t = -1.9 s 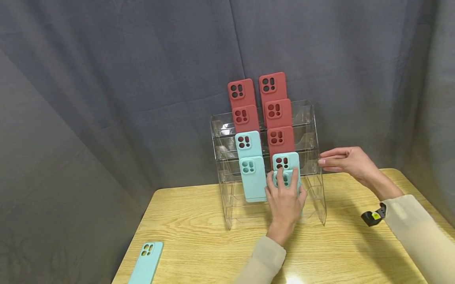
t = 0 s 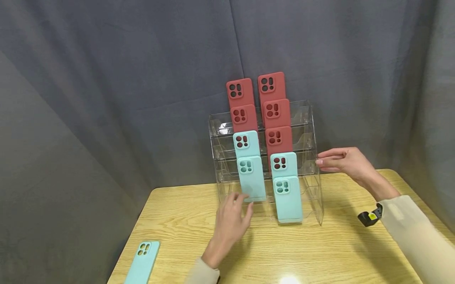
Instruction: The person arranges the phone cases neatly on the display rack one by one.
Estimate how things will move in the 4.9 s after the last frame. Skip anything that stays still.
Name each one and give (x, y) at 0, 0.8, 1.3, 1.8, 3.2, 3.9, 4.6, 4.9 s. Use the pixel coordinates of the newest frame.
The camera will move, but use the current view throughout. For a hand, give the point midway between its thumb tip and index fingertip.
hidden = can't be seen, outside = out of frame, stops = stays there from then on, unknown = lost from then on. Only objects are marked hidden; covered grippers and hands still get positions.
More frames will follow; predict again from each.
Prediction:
mint green phone case: (142, 264) (145, 264) (147, 264) (147, 265) (170, 245) (221, 214) (245, 195) (250, 195)
left hand: (251, 196) (177, 234) (169, 241) (165, 243) (185, 218) (225, 190) (250, 175) (255, 174)

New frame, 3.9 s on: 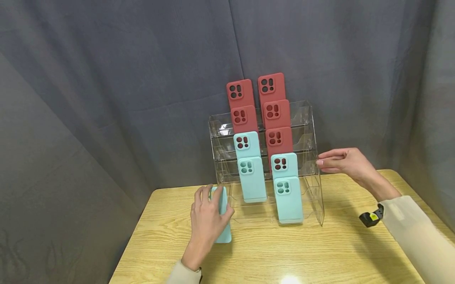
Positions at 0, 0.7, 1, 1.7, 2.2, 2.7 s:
mint green phone case: (221, 215) (245, 196) (250, 196) (256, 199) (255, 202) (255, 204)
left hand: (226, 191) (250, 175) (255, 175) (262, 180) (262, 183) (261, 184)

